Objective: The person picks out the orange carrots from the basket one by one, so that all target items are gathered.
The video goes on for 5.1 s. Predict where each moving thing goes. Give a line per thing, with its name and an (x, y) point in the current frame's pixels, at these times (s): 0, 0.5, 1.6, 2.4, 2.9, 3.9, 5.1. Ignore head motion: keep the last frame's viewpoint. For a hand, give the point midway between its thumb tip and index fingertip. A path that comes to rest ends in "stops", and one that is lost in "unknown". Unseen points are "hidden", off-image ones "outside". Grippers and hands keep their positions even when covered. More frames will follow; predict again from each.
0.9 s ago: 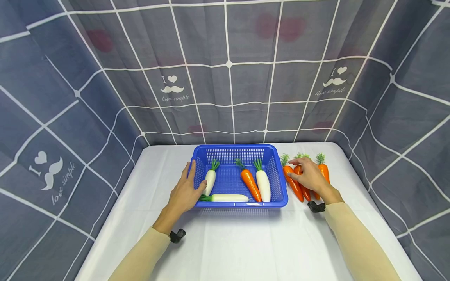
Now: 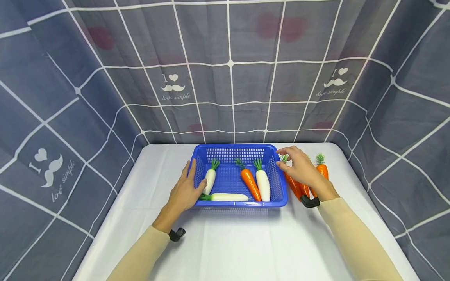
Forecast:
orange toy carrot: (250, 183) (250, 183) (250, 183) (248, 186) (247, 184) (255, 169) (298, 168)
right hand: (276, 159) (258, 165) (241, 178) (238, 182) (238, 179) (244, 162) (289, 155)

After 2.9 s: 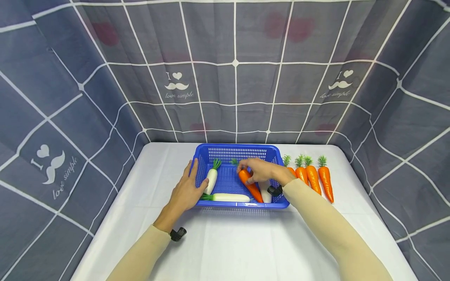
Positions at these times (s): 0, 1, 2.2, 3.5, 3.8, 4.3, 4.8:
orange toy carrot: (250, 184) (258, 170) (301, 169) (335, 174) (338, 178) (338, 182) (337, 183)
right hand: (240, 180) (247, 162) (292, 156) (334, 162) (339, 165) (339, 169) (337, 171)

